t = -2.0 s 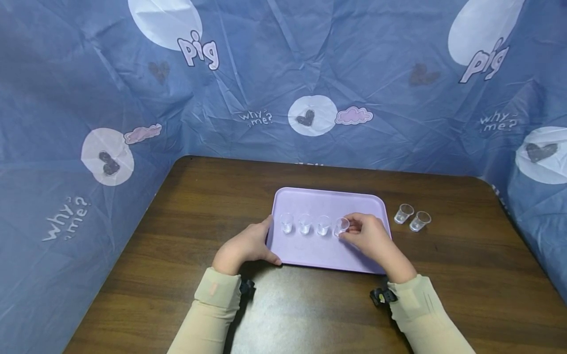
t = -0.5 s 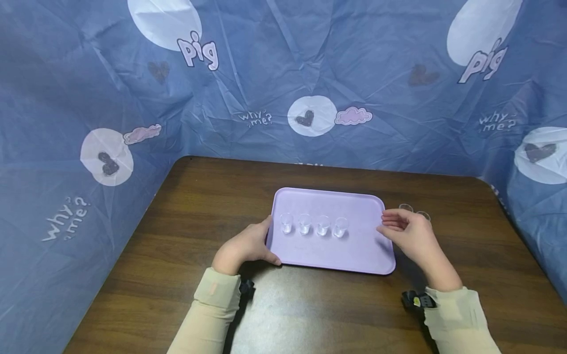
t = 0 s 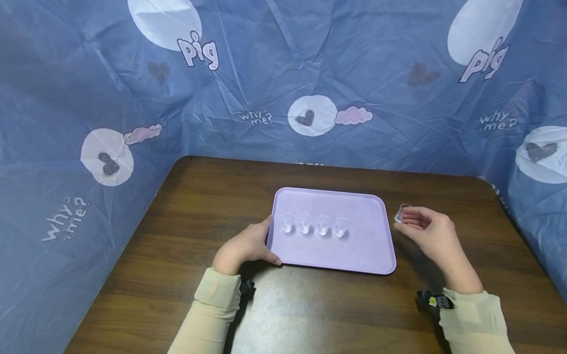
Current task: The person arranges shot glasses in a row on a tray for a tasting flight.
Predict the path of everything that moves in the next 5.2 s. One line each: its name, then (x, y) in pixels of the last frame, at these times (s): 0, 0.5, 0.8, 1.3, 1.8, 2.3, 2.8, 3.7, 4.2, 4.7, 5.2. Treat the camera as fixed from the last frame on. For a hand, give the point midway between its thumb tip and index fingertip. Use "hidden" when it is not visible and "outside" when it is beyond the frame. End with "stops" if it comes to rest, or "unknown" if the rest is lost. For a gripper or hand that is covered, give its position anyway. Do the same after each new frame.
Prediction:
clear shot glass: (420, 221) (420, 221) (420, 221) (420, 221) (420, 221) (419, 221) (419, 221) (419, 221) (410, 223) (388, 225) (366, 229)
right hand: (390, 216) (407, 213) (415, 211) (418, 213) (412, 217) (410, 219) (409, 221) (410, 220) (400, 222) (378, 225) (359, 227)

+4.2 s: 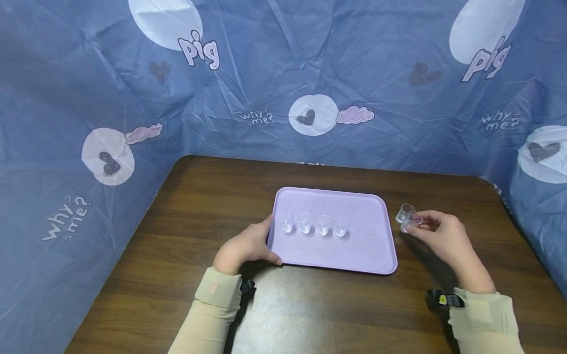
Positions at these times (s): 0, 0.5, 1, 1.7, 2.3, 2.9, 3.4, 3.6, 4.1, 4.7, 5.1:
clear shot glass: (411, 223) (389, 225) (367, 228) (359, 229) stops
right hand: (401, 222) (379, 225) (360, 227) (353, 228) (358, 225) (379, 216) (400, 207) (404, 208) (402, 212) (397, 214) (395, 213)

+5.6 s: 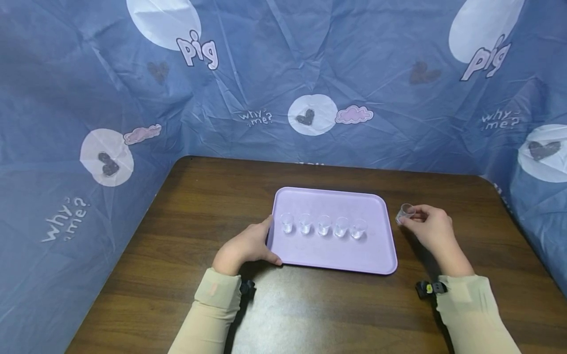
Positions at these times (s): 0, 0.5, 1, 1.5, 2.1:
clear shot glass: (405, 214) (394, 218) (379, 229) stops
right hand: (396, 214) (385, 219) (370, 228) stops

